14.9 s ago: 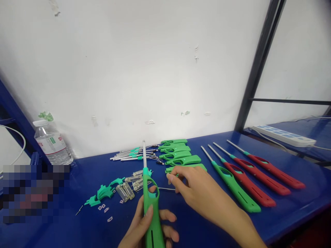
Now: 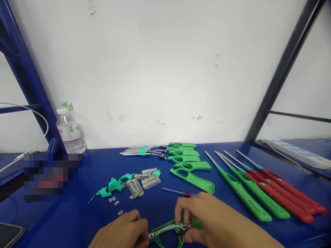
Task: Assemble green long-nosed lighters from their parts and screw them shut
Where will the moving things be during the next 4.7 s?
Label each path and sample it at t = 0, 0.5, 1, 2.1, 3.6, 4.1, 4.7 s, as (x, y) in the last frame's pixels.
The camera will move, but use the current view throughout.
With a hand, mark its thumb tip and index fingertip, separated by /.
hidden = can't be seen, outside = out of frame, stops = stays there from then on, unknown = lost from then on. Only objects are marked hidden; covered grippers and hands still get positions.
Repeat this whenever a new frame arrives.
green lighter base shell: (175, 231) (175, 232) (177, 230) (178, 231) (178, 228) (178, 224) (180, 225)
metal nozzle tube with teal collar and wires: (151, 236) (151, 231) (137, 235) (134, 233) (134, 228) (134, 224) (134, 225)
teal plastic trigger: hidden hidden hidden (113, 188) hidden hidden (166, 233)
right hand: (192, 242)/(181, 232) (193, 246)/(183, 231) (193, 243)/(184, 227) (181, 242)/(182, 230) (182, 235)/(176, 229) (184, 232)/(175, 224) (185, 230)/(184, 233)

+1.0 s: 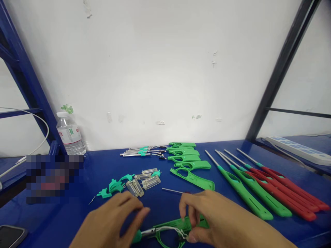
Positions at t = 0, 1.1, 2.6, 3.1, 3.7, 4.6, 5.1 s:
green lighter base shell: (177, 230) (179, 230) (178, 227) (178, 224) (180, 225) (182, 226) (183, 226)
metal nozzle tube with teal collar and wires: (138, 236) (134, 233) (134, 228) (134, 225) (134, 225) (134, 227) (136, 225)
teal plastic trigger: hidden (113, 189) hidden hidden (167, 232) (171, 229) (174, 227)
left hand: (141, 208)/(142, 211) (124, 185)/(119, 189) unknown
right hand: (193, 242)/(184, 226) (182, 241)/(182, 230) (183, 235)/(176, 229) (184, 232)/(175, 224) (185, 229)/(184, 232) (188, 225)/(186, 227) (188, 226)/(187, 228)

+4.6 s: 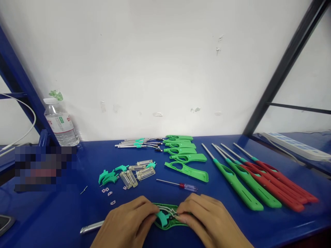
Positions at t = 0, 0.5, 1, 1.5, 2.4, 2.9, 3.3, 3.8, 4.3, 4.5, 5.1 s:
metal nozzle tube with teal collar and wires: (126, 216) (128, 215) (129, 212) (132, 204) (134, 199) stops
teal plastic trigger: (163, 218) (166, 216) (168, 216) stops
left hand: (149, 213)/(161, 217) (152, 211)/(161, 217) (154, 212)/(168, 213) (149, 211)/(168, 207) (149, 212)/(171, 206) (152, 212)/(169, 208) (154, 213)/(169, 212) (157, 215)/(169, 212) (158, 214)/(170, 214) (157, 214)/(169, 215) (157, 216)/(168, 212)
right hand: (180, 216)/(178, 217) (180, 217)/(179, 218) (181, 217)/(180, 221) (182, 215)/(181, 220) (181, 214)/(183, 224) (181, 216)/(181, 224) (179, 217)/(180, 225) (180, 218)/(184, 230) (182, 219)/(185, 231) (182, 218)/(185, 232) (183, 210)/(178, 214)

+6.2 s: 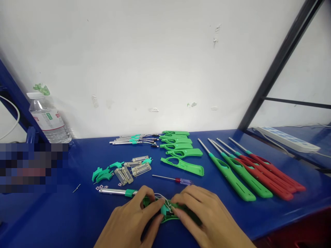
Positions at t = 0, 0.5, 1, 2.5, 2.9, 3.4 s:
metal nozzle tube with teal collar and wires: (130, 193) (130, 190) (128, 197) (127, 202) stops
teal plastic trigger: (164, 209) (163, 203) stops
left hand: (154, 209)/(167, 208) (137, 191)/(147, 184) (137, 190)/(148, 193) (134, 196)/(138, 209) (133, 197)/(148, 202) (133, 200)/(152, 204)

